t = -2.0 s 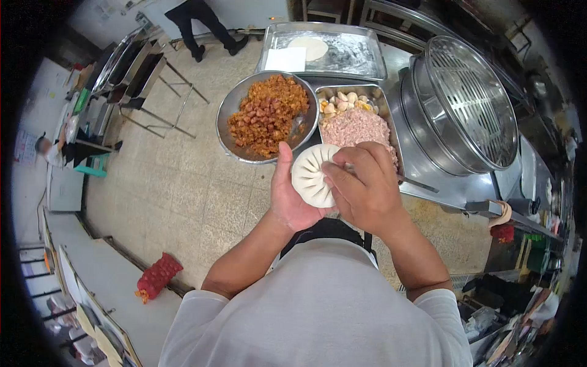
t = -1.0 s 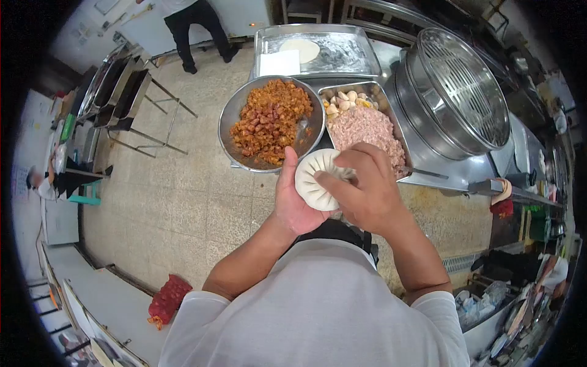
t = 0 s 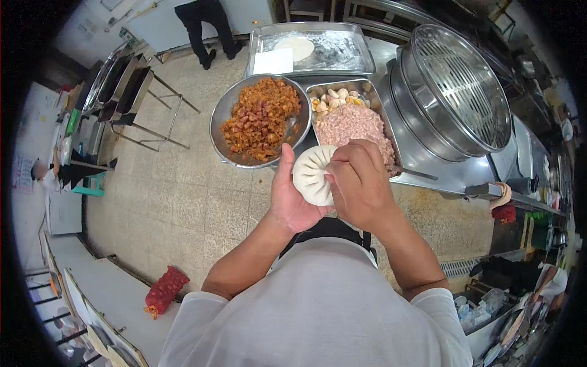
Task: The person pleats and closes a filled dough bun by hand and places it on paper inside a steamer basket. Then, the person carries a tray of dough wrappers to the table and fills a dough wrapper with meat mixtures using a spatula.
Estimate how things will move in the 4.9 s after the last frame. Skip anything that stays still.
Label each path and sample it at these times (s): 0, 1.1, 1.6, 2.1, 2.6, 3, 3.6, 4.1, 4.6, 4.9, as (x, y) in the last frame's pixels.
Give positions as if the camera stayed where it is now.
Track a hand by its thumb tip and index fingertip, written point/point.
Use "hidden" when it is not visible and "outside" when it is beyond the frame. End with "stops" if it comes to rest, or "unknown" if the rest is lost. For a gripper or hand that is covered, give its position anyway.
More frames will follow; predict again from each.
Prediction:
pleated dough bun: (316, 175) (302, 130) (333, 148) (341, 117) (330, 114) (334, 127) (370, 132) (466, 178) (497, 156) (502, 105)
single white paper square: hidden hidden hidden hidden (275, 67) (279, 66) (300, 44) (422, 152) (465, 146) (487, 101)
left hand: (284, 146)/(335, 149) (249, 127)/(289, 109) (284, 121)/(310, 117) (286, 74)/(285, 64) (270, 61)/(270, 53) (270, 54)/(272, 45) (295, 45)/(298, 40) (438, 168)/(441, 145) (486, 133)/(482, 126) (493, 86)/(494, 90)
right hand: (331, 184)/(333, 167) (357, 122)/(319, 106) (325, 170)/(337, 125) (360, 106)/(348, 96) (341, 95)/(338, 97) (345, 111)/(344, 109) (385, 123)/(381, 115) (460, 194)/(486, 166) (495, 165)/(511, 140) (502, 114)/(507, 94)

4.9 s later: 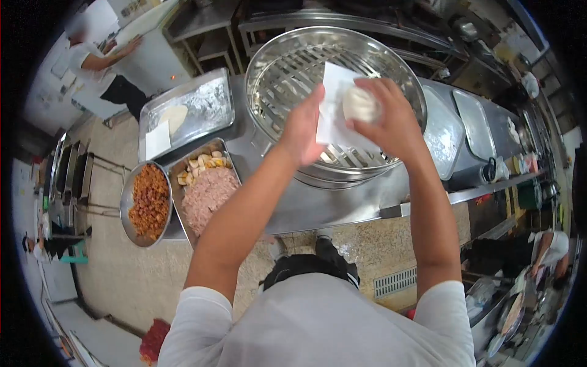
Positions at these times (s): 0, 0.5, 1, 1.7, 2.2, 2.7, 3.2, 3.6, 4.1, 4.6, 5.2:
pleated dough bun: (360, 106) (339, 87) stops
single white paper square: (344, 108) (334, 97) stops
round flat dough wrapper: (173, 118) (173, 118) (173, 118) (173, 118) (173, 118) (173, 118) (173, 118) (175, 120) (175, 120) (123, 136) (112, 161)
left hand: (320, 90)/(343, 88) (305, 65)/(301, 72) (330, 63)/(331, 71) (307, 67)/(305, 76) (209, 126)/(222, 123) (117, 232)/(132, 214) (93, 217)/(109, 205) (98, 191)/(114, 187) (104, 183)/(116, 180) (109, 142)/(132, 131) (91, 173)/(103, 149)
right hand: (356, 123)/(361, 85) (353, 88)/(345, 57) (346, 109)/(334, 77) (351, 83)/(346, 64) (325, 75)/(318, 62) (155, 172)/(167, 167) (165, 122)/(171, 125) (180, 110)/(194, 103) (174, 113)/(182, 110) (123, 142)/(122, 135) (171, 148)/(177, 141)

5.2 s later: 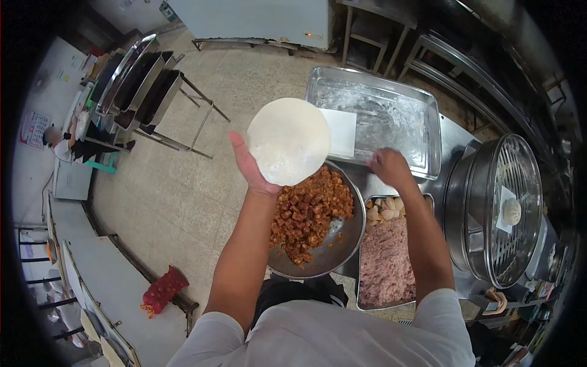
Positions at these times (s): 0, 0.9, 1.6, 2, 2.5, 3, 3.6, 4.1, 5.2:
stack of white paper squares: (339, 132) (474, 126) (504, 218) (504, 218) hidden hidden hidden hidden hidden
round flat dough wrapper: (288, 141) (276, 158) (315, 151) (243, 173) (167, 249) (123, 344) outside outside outside
floured metal tray: (374, 122) (374, 122) (375, 124) (371, 120) (346, 72) (113, 198) outside outside outside
left hand: (228, 136)/(278, 113) (222, 154)/(266, 131) (254, 139)/(304, 119) (186, 179)/(224, 147) (135, 264)/(147, 229) (121, 357)/(108, 339) outside outside outside
right hand: (369, 166)/(376, 159) (483, 132)/(490, 133) (431, 170)/(445, 163) (387, 151)/(378, 161) (362, 109)/(364, 110) (117, 247)/(119, 241) outside outside outside

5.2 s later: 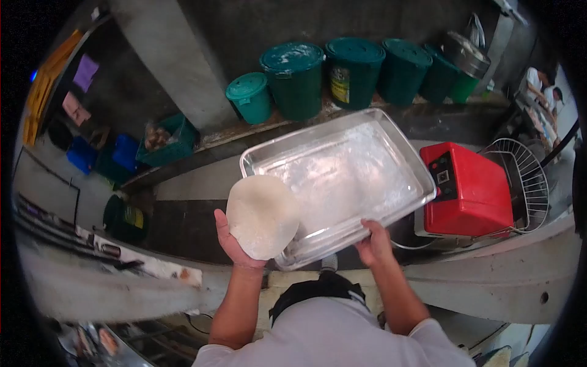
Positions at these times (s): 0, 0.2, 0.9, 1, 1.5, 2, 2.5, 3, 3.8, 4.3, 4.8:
round flat dough wrapper: (263, 217) (280, 161) (313, 69) (328, 60) (341, 50) (351, 41) (364, 76) (402, 171) outside outside hidden
floured metal tray: (338, 186) (327, 139) (356, 78) (365, 71) (399, 53) (403, 47) (403, 47) (403, 47) hidden hidden hidden
right hand: (362, 218)/(359, 210) (351, 161)/(348, 160) (371, 94)/(371, 95) (380, 85)/(379, 86) (408, 60)/(406, 61) (378, 51)/(370, 54) (387, 81)/(374, 81) (407, 198)/(410, 195) outside outside unknown

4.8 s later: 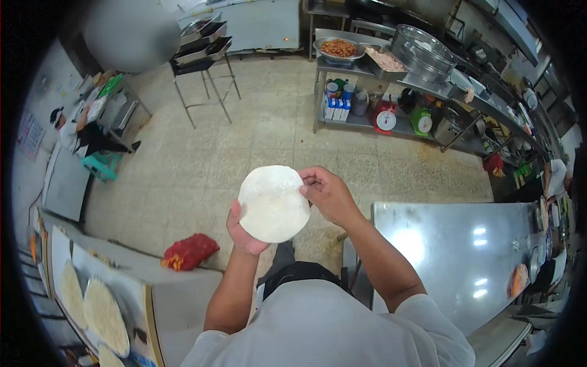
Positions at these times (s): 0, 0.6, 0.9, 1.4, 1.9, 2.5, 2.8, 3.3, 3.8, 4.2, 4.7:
round flat dough wrapper: (273, 204) (323, 69) (342, 62) (347, 49) (332, 64) (323, 69) (320, 69) (324, 70) stops
flat metal spatula: hidden (411, 62) (411, 62) (408, 51) (357, 42) (346, 52) (340, 45) (353, 38) (348, 45) (344, 53) (345, 54)
left hand: (232, 202)/(268, 183) (304, 59)/(321, 62) (326, 52)/(337, 56) (333, 42)/(339, 44) (316, 59)/(322, 61) (309, 65)/(316, 67) (307, 66)/(312, 68) (312, 65)/(317, 68) (310, 62)/(317, 63) (310, 66)/(319, 67) (315, 62)/(320, 63)
right hand: (301, 189)/(297, 179) (387, 93)/(391, 96) (412, 67)/(413, 67) (418, 52)/(418, 53) (371, 40)/(367, 41) (355, 56)/(351, 55) (356, 47)/(354, 47) (362, 37)/(362, 38) (365, 46)/(362, 47) (355, 55)/(350, 55) (357, 56)/(351, 55)

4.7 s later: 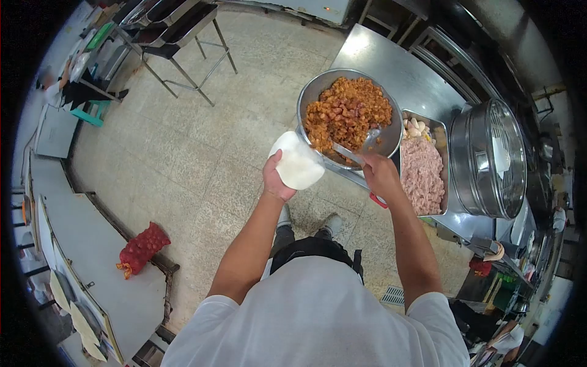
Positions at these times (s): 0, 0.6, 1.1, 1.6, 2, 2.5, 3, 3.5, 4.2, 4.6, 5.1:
round flat dough wrapper: (297, 161) (291, 166) (280, 157) (289, 142) (282, 160) (287, 169) (313, 174) (306, 179) (300, 168) (296, 166) (292, 169)
flat metal spatula: (347, 153) (318, 170) (344, 142) (324, 146) (314, 160) (371, 154) (358, 166) (333, 183) (325, 168) (341, 176) (365, 151)
left hand: (277, 150)/(294, 142) (275, 158)/(290, 148) (250, 149)/(274, 138) (270, 129)/(288, 122) (264, 152)/(280, 142) (261, 162)/(282, 152) (290, 163)/(309, 154) (289, 171)/(303, 160) (286, 158)/(306, 146) (279, 169)/(297, 148) (273, 168)/(292, 154)
right hand: (368, 166)/(360, 155) (354, 196)/(345, 184) (364, 161)/(362, 152) (350, 172)/(345, 158) (347, 189)/(341, 176) (400, 176)/(394, 166) (382, 180)/(376, 171) (362, 208)/(358, 198) (379, 189)/(372, 180) (378, 197)/(371, 187) (391, 173)/(386, 165)

